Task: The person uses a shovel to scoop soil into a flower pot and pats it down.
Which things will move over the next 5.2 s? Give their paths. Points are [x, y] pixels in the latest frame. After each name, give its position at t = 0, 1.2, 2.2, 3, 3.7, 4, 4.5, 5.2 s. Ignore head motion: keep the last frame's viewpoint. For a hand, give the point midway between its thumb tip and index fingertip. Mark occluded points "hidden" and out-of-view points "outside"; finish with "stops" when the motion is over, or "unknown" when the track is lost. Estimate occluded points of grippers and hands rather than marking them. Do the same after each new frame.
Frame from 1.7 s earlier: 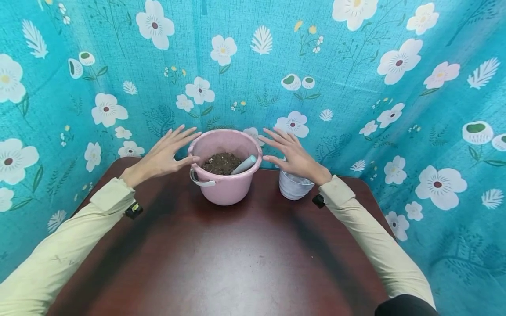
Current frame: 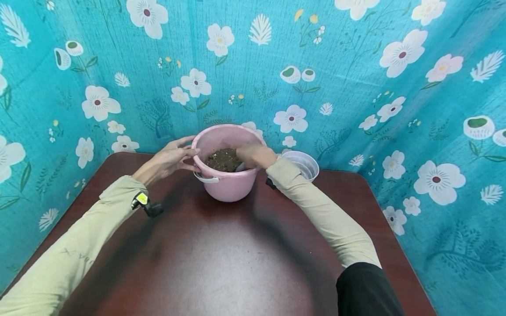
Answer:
small light blue shovel: [240, 166] [235, 164] [233, 152] [254, 142] [281, 138] [297, 141] [313, 155] [312, 152]
right hand: [247, 166] [249, 161] [249, 150] [272, 143] [299, 142] [315, 144] [333, 156] [334, 146]

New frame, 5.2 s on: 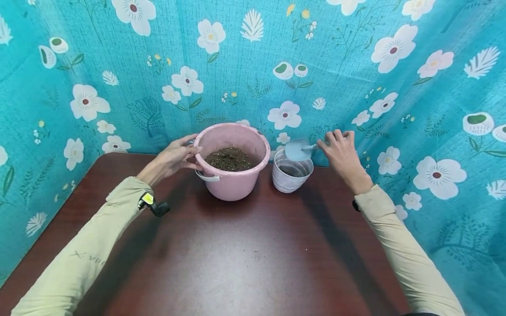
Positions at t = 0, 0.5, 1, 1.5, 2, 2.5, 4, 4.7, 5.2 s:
small light blue shovel: [307, 149] [282, 125] [256, 137] [242, 152] [240, 155] [239, 159] [240, 148] [250, 143] [263, 139]
right hand: [328, 142] [305, 122] [269, 131] [253, 141] [251, 148] [249, 155] [257, 147] [269, 142] [284, 141]

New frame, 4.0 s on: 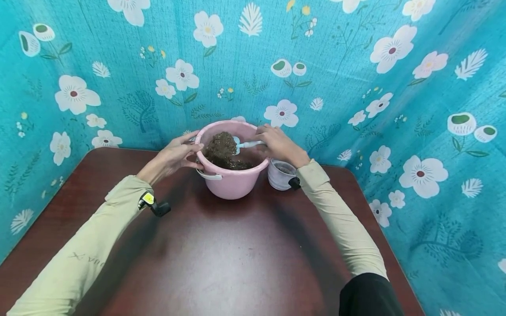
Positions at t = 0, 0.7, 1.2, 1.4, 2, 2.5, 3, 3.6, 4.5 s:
small light blue shovel: [236, 146] [245, 141] [259, 137] [267, 138] [291, 139] [307, 147] [308, 152] [307, 148] [281, 128]
right hand: [253, 145] [265, 140] [280, 139] [288, 141] [311, 143] [326, 152] [327, 154] [328, 145] [308, 128]

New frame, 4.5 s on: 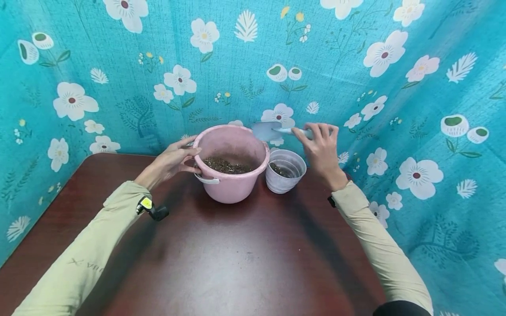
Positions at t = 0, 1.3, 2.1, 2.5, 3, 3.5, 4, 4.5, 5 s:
small light blue shovel: [277, 131] [228, 164] [225, 164] [227, 162] [228, 160] [227, 154] [236, 145] [250, 142] [265, 138]
right hand: [304, 130] [241, 158] [238, 158] [236, 159] [240, 157] [243, 152] [253, 146] [267, 143] [284, 140]

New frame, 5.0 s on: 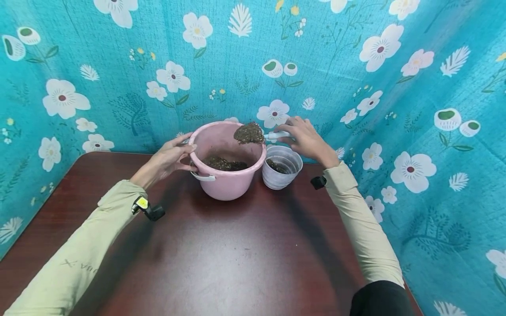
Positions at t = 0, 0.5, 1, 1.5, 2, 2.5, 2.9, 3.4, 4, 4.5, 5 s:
small light blue shovel: [262, 135] [283, 134] [299, 144] [303, 150] [305, 146] [303, 146] [297, 126] [251, 140] [240, 151] [227, 163] [224, 165]
right hand: [281, 137] [302, 137] [317, 146] [322, 150] [323, 142] [323, 140] [318, 127] [270, 135] [252, 139] [240, 156] [236, 160]

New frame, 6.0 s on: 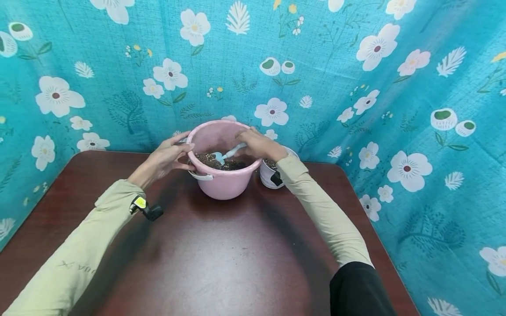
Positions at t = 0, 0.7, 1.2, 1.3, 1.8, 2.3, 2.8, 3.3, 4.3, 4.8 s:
small light blue shovel: [221, 157] [228, 147] [234, 140] [236, 139] [248, 133] [262, 132] [277, 131] [293, 132] [303, 147] [304, 143]
right hand: [236, 154] [245, 144] [252, 139] [254, 138] [267, 134] [281, 133] [297, 132] [313, 135] [324, 146] [323, 136]

